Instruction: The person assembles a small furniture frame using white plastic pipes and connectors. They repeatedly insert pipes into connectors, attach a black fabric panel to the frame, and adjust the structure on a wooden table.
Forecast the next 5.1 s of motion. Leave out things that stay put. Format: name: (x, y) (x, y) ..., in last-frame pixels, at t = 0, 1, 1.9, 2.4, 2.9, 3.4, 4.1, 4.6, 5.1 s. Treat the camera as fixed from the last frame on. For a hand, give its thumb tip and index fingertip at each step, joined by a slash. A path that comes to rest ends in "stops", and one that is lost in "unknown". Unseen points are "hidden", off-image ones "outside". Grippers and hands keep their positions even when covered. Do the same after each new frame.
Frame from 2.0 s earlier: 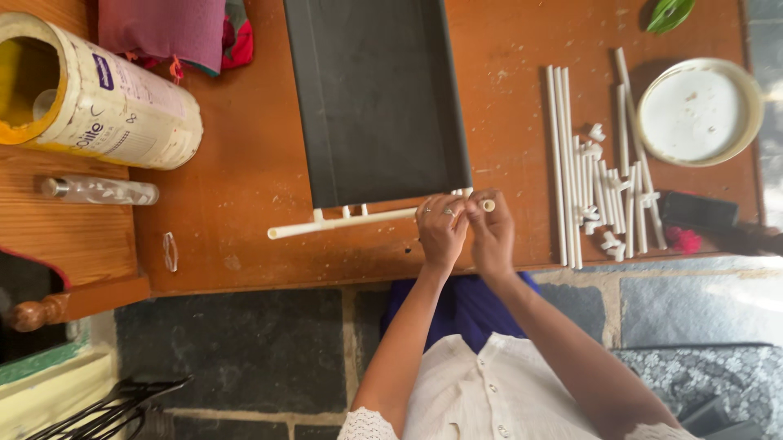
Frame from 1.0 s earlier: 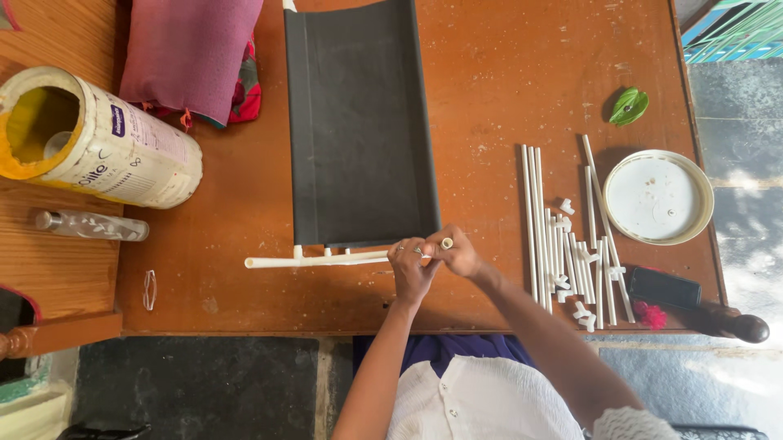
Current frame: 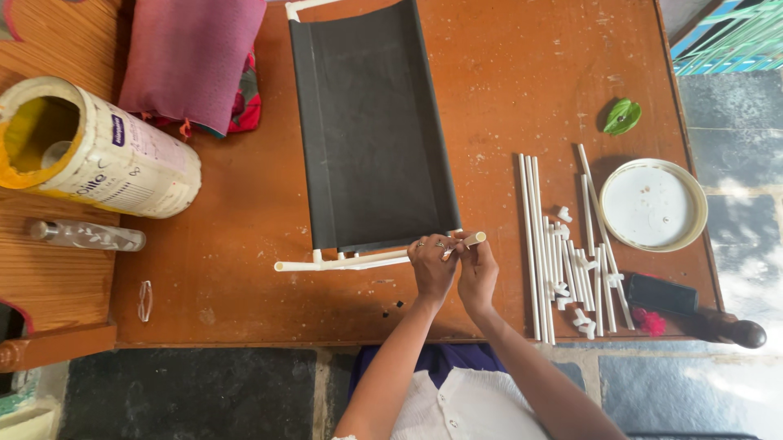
white pipe rack frame with black shelves: (369, 137) (382, 168) (386, 173) (385, 172) (389, 173) (381, 184) (441, 184) (484, 135) (468, 130)
black fabric panel: (371, 130) (380, 158) (385, 163) (385, 160) (387, 162) (380, 174) (438, 175) (483, 126) (469, 124)
short white pipe: (470, 241) (475, 233) (480, 232) (479, 228) (570, 165) (420, 237) (476, 261) (587, 279) (568, 252)
short white pipe: (295, 266) (295, 266) (295, 266) (295, 266) (295, 266) (295, 266) (398, 244) (638, 175) (676, 152)
left hand: (462, 245)/(456, 245) (464, 243)/(460, 242) (470, 238)/(465, 236) (466, 233)/(463, 236) (476, 235)/(469, 231) (331, 279)/(315, 269) (419, 266)/(416, 256) (512, 245)/(501, 232) (511, 245)/(498, 231)
right hand: (464, 245)/(461, 238) (464, 232)/(468, 232) (472, 234)/(472, 235) (473, 210)/(467, 232) (556, 166)/(543, 200) (396, 246)/(388, 230) (462, 260)/(465, 251) (576, 306)/(585, 290) (564, 283)/(561, 267)

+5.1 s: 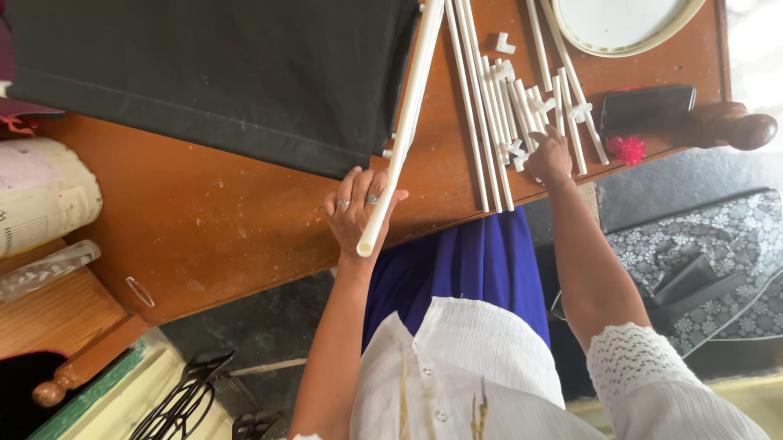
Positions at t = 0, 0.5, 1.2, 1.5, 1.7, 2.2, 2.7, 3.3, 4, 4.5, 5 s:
white pipe rack frame with black shelves: (232, 83) (187, 126) (190, 134) (188, 143) (193, 140) (199, 134) (204, 135) (209, 135) (213, 136) (204, 139) (182, 104)
black fabric panel: (226, 73) (187, 119) (186, 126) (184, 135) (189, 133) (192, 127) (197, 129) (199, 127) (204, 128) (196, 130) (181, 98)
short white pipe: (376, 222) (374, 208) (353, 238) (352, 247) (358, 249) (365, 244) (362, 241) (337, 266) (354, 256) (406, 154) (551, 145)
left hand: (406, 190)/(383, 178) (406, 182)/(382, 174) (404, 194)/(393, 186) (408, 197)/(395, 186) (408, 198)/(395, 187) (405, 203)/(389, 186) (401, 201)/(389, 189) (403, 209)/(386, 195) (397, 209)/(379, 197) (390, 216)/(372, 204) (388, 152)/(369, 133)
right hand: (537, 155)/(531, 135) (414, 215)/(435, 174) (362, 211)/(384, 205) (383, 205)/(384, 204) (385, 209)/(383, 203) (369, 187)/(386, 211) (374, 194)/(377, 208) (355, 229)/(370, 227) (360, 209)/(375, 218) (431, 128)/(430, 146) (539, 174)/(562, 152)

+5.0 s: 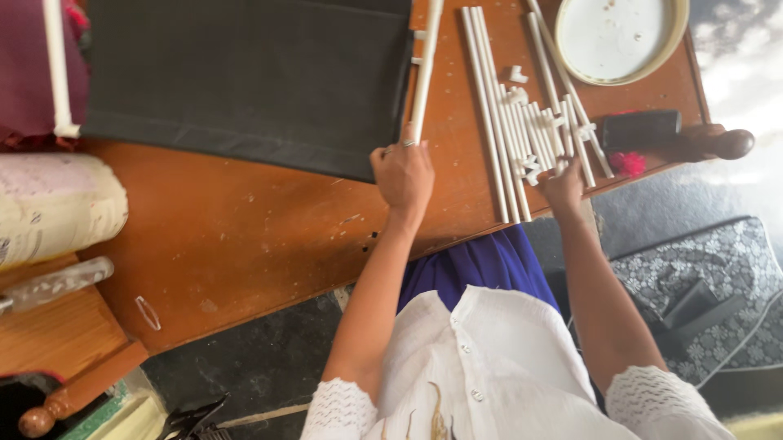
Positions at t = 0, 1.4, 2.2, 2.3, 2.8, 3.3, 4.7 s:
white pipe rack frame with black shelves: (251, 83) (267, 158) (245, 216) (245, 215) (241, 207) (233, 217) (274, 183)
black fabric panel: (251, 78) (249, 144) (240, 202) (240, 201) (235, 192) (224, 203) (264, 163)
left hand: (423, 141)/(408, 122) (339, 243)/(330, 237) (340, 262)/(330, 258) (349, 250)/(340, 247) (341, 245)/(333, 249) (247, 287)/(243, 284) (240, 253)/(247, 245)
right hand: (542, 178)/(561, 159) (395, 175)/(391, 178) (337, 220)/(341, 228) (336, 222)/(342, 231) (327, 215)/(334, 228) (326, 196)/(338, 183) (236, 250)/(249, 261)

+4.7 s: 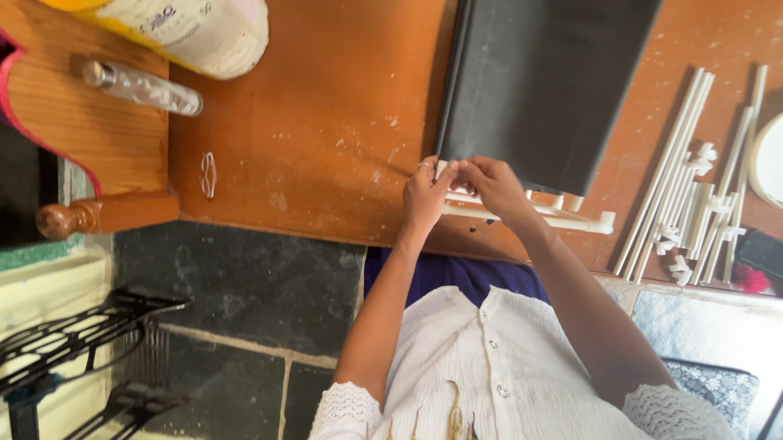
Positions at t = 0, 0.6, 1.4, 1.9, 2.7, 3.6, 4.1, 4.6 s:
white pipe rack frame with black shelves: (538, 116) (515, 101) (505, 106) (515, 101) (534, 78) (588, 86) (555, 18) (555, 18)
black fabric panel: (544, 92) (527, 75) (524, 80) (525, 73) (542, 60) (604, 75) (547, 77) (539, 65)
left hand: (450, 166)/(445, 162) (420, 149)/(410, 138) (531, 234)/(517, 239) (470, 219)/(455, 218) (478, 105)/(473, 121) (570, 145)/(560, 150) (520, 186)/(519, 184) (543, 162)/(534, 158)
right hand: (461, 161)/(457, 178) (553, 149)/(543, 160) (708, 75)/(703, 71) outside (702, 143)/(690, 166) (608, 199)/(603, 189) (688, 154)/(663, 158) (603, 158)/(613, 145)

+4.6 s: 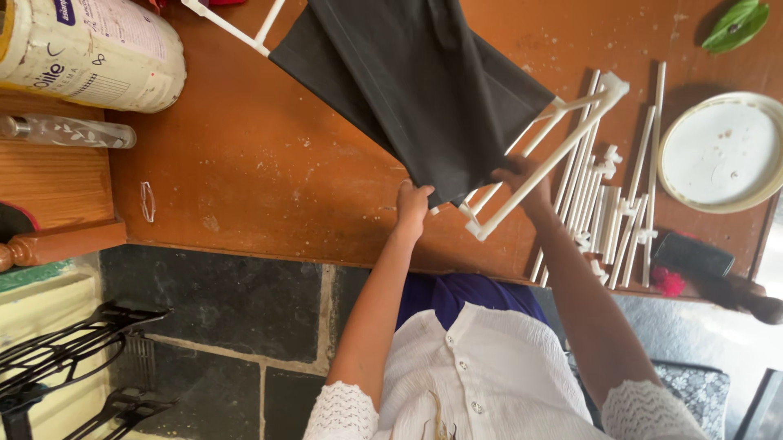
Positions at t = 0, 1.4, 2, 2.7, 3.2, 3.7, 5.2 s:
black fabric panel: (414, 92) (476, 136) (430, 282) (412, 297) (399, 275) (406, 271) (443, 291)
long white pipe: hidden (494, 135) (468, 231) (642, 351) (617, 349) (690, 259) (574, 181)
long white pipe: hidden (485, 123) (460, 218) hidden hidden (498, 246) (583, 268)
left hand: (433, 183)/(429, 179) (397, 270)/(388, 260) (461, 284)/(455, 270) (476, 306)/(479, 291) (465, 302)/(469, 283) (454, 268)/(451, 254) (497, 279)/(495, 267)
right hand: (495, 174)/(509, 159) (451, 162)/(460, 130) (448, 295)/(458, 273) (737, 379)/(752, 372) (646, 362)/(647, 355) (650, 329)/(660, 318) (615, 264)/(612, 254)

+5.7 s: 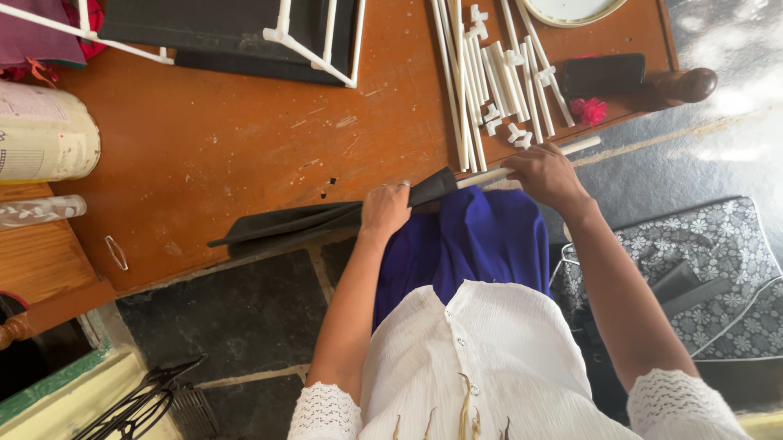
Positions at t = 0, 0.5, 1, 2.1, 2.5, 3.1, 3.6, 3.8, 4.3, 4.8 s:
black fabric panel: (340, 215) (314, 235) (351, 195) (486, 189) (563, 257) (673, 280) (689, 308) stops
long white pipe: (508, 171) (615, 121) (490, 54) hidden hidden hidden hidden hidden hidden hidden
left hand: (407, 205)/(402, 192) (355, 217)/(348, 204) (409, 202)/(413, 186) (500, 292)/(518, 282) (547, 292)/(540, 270) (603, 310)/(592, 299) (598, 321)/(595, 307) (589, 323)/(590, 303) (503, 348)/(506, 327) (392, 297)/(399, 284)
right hand: (510, 178)/(507, 165) (657, 168)/(658, 159) (515, 137)/(514, 112) (502, 250)/(497, 224) (564, 304)/(580, 265) (658, 312)/(691, 295) (615, 306)/(628, 294) (589, 301)/(593, 285) (504, 338)/(499, 322) (399, 290)/(396, 275)

